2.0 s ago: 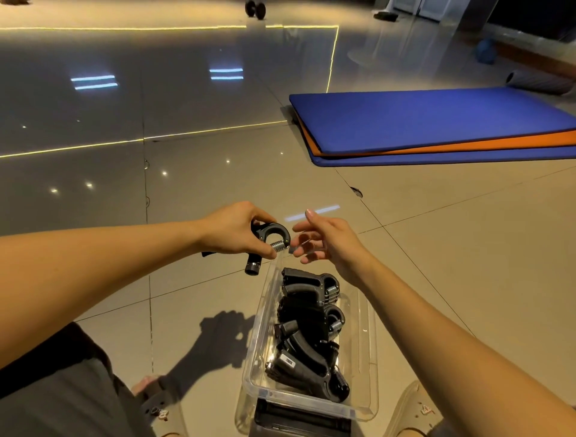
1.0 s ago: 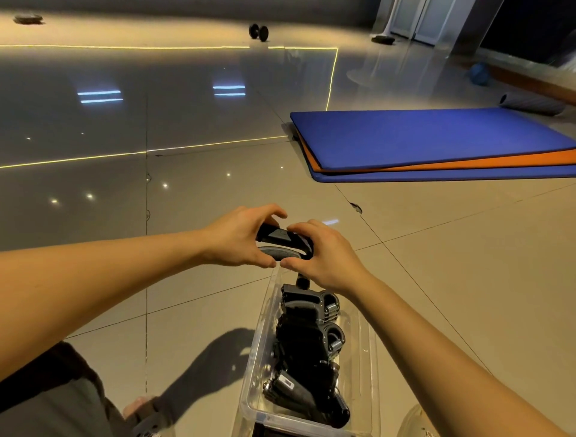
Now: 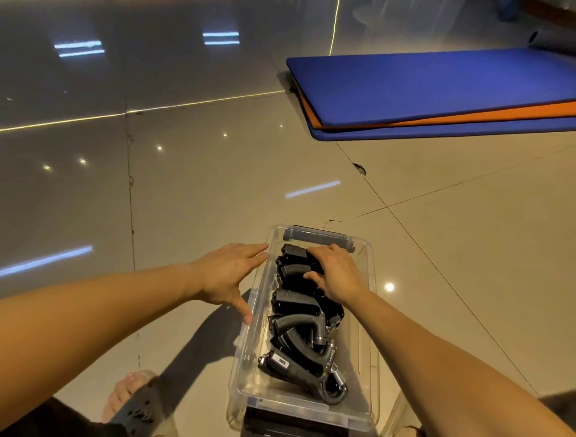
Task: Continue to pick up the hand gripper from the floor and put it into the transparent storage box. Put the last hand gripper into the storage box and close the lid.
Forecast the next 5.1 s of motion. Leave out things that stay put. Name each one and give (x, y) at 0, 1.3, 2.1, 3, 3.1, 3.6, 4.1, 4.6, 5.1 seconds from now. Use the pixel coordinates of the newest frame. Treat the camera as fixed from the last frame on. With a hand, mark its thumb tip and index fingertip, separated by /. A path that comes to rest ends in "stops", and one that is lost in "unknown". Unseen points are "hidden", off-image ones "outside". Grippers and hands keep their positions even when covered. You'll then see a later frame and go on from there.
black hand gripper: (304, 259) (307, 272) stops
left hand: (259, 318)/(272, 244) (192, 302)/(187, 221) unknown
right hand: (304, 272)/(307, 250) (254, 254)/(270, 222) unknown

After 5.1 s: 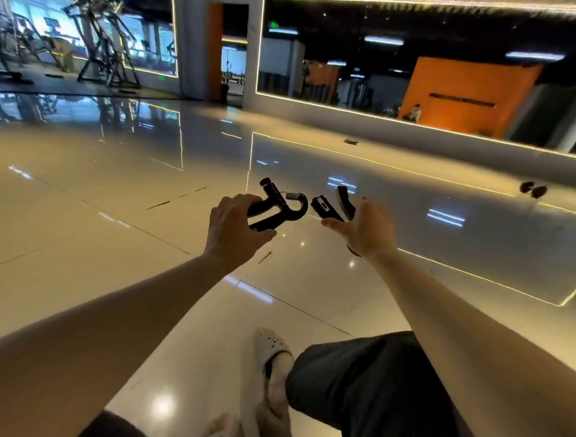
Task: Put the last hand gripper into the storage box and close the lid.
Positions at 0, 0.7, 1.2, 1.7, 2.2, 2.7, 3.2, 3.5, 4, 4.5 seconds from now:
black hand gripper: (276, 206) outside outside outside outside outside outside stops
black hand gripper: (337, 211) outside outside outside outside outside outside outside outside outside
left hand: (274, 233)/(261, 204) outside outside outside outside outside outside outside outside outside
right hand: (324, 219)/(355, 216) outside outside outside outside outside outside outside outside outside

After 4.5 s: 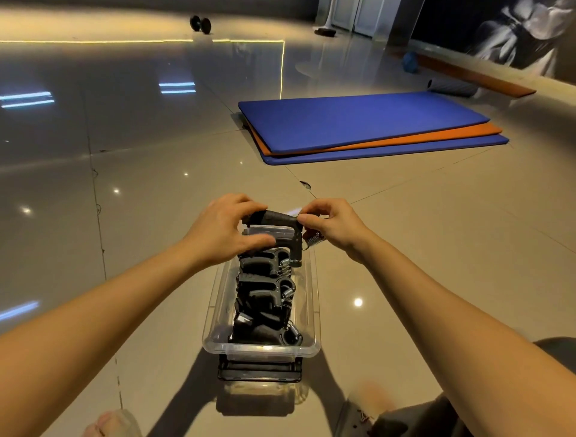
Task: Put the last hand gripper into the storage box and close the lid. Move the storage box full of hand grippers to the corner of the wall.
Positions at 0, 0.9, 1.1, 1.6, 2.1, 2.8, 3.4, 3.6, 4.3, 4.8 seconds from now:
black hand gripper: (279, 232) (269, 277) (274, 279) (272, 288) (258, 279) (258, 279) (258, 279) (258, 279) hidden hidden
transparent box lid with black handle: hidden (486, 336) (486, 336) (486, 336) (486, 336) (535, 400) (497, 353) (469, 305) (316, 246) (276, 282)
left hand: (273, 234)/(267, 207) (264, 281)/(263, 250) (266, 285)/(264, 253) (267, 292)/(263, 261) (385, 287)/(373, 267) (476, 359)/(467, 341) (441, 314)/(424, 301) (408, 277)/(394, 278) (258, 251)/(245, 257) (264, 327)/(253, 340)
right hand: (300, 216)/(299, 218) (310, 278)/(320, 272) (314, 282)/(320, 277) (312, 285)/(319, 274) (442, 294)/(453, 291) (542, 405)/(544, 397) (492, 346)/(492, 341) (463, 295)/(460, 287) (313, 240)/(302, 233) (278, 269)/(266, 272)

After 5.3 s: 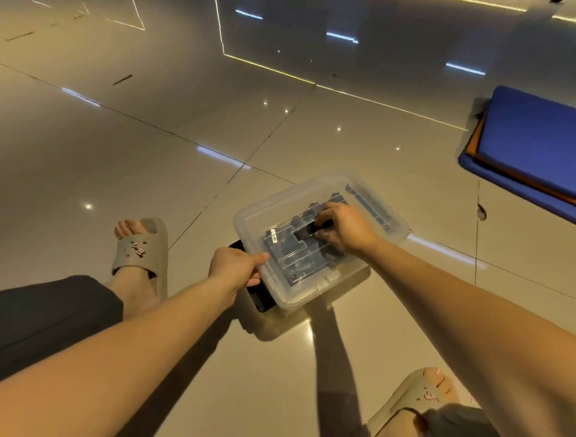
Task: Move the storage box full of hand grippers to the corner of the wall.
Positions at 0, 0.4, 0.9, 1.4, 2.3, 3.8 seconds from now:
transparent storage box: (311, 261) (307, 250) (305, 244) (302, 243) outside outside
transparent box lid with black handle: (317, 236) (311, 227) (308, 224) (305, 223) outside outside
left hand: (267, 255)/(258, 261) (248, 237)/(245, 242) (246, 244)/(237, 248) (246, 246)/(235, 237) outside outside
right hand: (314, 234)/(314, 226) (360, 206)/(366, 201) (369, 209)/(376, 216) (368, 210)/(375, 215) outside outside

